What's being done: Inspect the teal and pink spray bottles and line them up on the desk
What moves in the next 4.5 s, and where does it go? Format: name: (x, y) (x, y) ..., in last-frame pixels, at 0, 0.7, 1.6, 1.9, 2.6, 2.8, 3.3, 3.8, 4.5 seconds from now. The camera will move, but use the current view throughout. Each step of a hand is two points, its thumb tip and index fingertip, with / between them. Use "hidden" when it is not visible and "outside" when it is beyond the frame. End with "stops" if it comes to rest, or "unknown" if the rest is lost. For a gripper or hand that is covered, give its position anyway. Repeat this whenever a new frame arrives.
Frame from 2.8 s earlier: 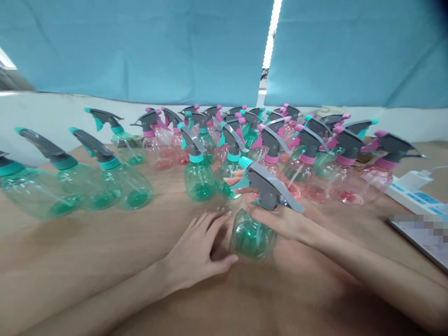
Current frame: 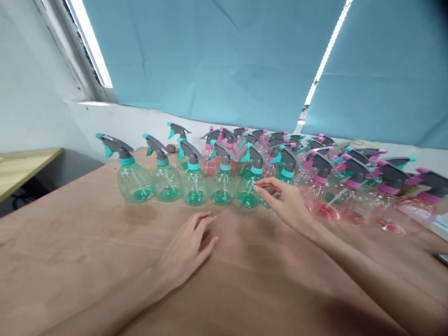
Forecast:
teal spray bottle: (251, 182) (253, 181) (287, 230) (302, 229) (312, 221) (312, 222) (313, 221) (313, 220) (319, 218)
left hand: (213, 237)/(217, 221) (236, 237)/(241, 224) (299, 265)/(286, 215) (313, 269)/(293, 215) (289, 266)/(277, 226) (290, 265)/(277, 228) (279, 255)/(275, 228) (279, 253)/(275, 228) (277, 251)/(277, 229)
right hand: (257, 189)/(255, 187) (248, 179)/(258, 168) (289, 231)/(290, 213) (292, 206)/(289, 196) (303, 201)/(291, 190) (304, 202)/(291, 187) (304, 206)/(293, 197) (303, 203)/(291, 188) (303, 201)/(307, 205)

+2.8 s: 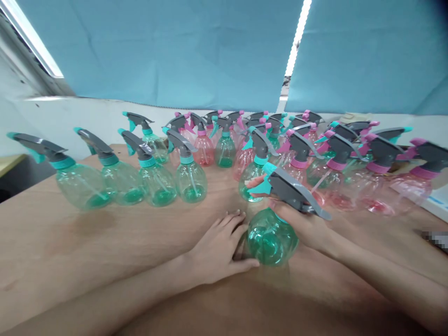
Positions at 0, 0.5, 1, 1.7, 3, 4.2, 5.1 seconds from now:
teal spray bottle: (274, 225) (272, 218) (273, 215) (300, 197) (302, 197) (285, 201) (280, 198)
left hand: (261, 268)/(252, 225) (251, 256)/(249, 225) stops
right hand: (268, 200)/(251, 183) (269, 204)/(252, 195) (266, 201)/(251, 184) (262, 200)/(266, 205) (263, 199)/(254, 187) stops

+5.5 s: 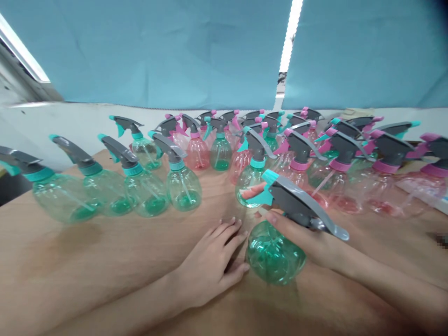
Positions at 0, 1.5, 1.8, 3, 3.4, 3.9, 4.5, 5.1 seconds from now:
right hand: (260, 212)/(250, 196) (261, 213)/(251, 198) (262, 214)/(252, 195) (262, 213)/(250, 191) (260, 215)/(248, 180) (259, 216)/(245, 182) (261, 216)/(247, 179) (264, 209)/(257, 197)

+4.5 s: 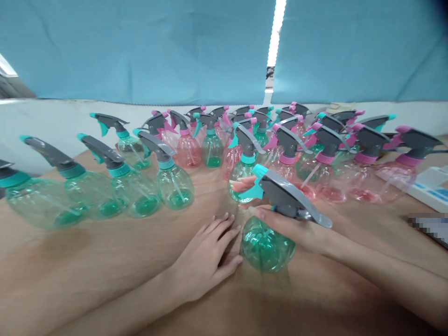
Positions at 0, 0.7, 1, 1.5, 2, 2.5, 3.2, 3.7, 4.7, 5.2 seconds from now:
right hand: (251, 211)/(236, 176) (253, 204)/(246, 193) (250, 203)/(250, 198) (255, 200)/(272, 210) (252, 209)/(234, 183) (251, 209)/(239, 203) (251, 213)/(242, 183) (253, 207)/(255, 200) (252, 212)/(241, 186) (253, 209)/(238, 193)

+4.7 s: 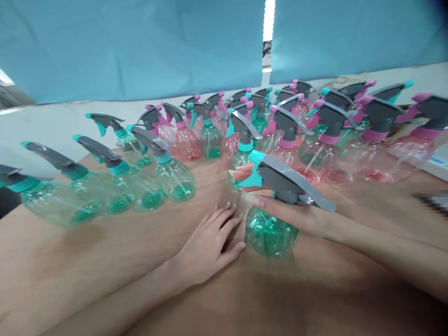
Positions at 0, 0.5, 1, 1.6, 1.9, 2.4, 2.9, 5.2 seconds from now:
teal spray bottle: (274, 216) (274, 215) (274, 216) (274, 216) (273, 216) (272, 217) (272, 218) (269, 223)
right hand: (248, 200)/(236, 175) (249, 197)/(233, 183) (245, 202)/(237, 176) (247, 199)/(237, 183) (250, 201)/(235, 171) (253, 205)/(235, 172) (251, 205)/(236, 172) (261, 226)/(262, 177)

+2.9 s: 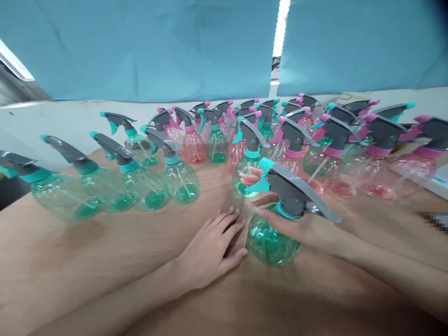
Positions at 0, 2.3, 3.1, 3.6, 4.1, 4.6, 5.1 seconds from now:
teal spray bottle: (278, 224) (275, 229) (218, 182) (212, 171) (212, 167) stops
teal spray bottle: (250, 165) (250, 165) (250, 165) (250, 165) (250, 165) (250, 165) (252, 178)
left hand: (246, 252)/(246, 223) (240, 250)/(240, 225) (190, 256)/(195, 232) (190, 258)/(194, 231) (189, 255)/(194, 229) (198, 243)/(202, 226) (231, 219)/(228, 202)
right hand: (258, 210)/(244, 177) (267, 231)/(270, 184) (208, 182)/(217, 165) (206, 169)/(210, 151) (227, 186)/(230, 172) (249, 168)/(262, 151) (242, 179)/(257, 171)

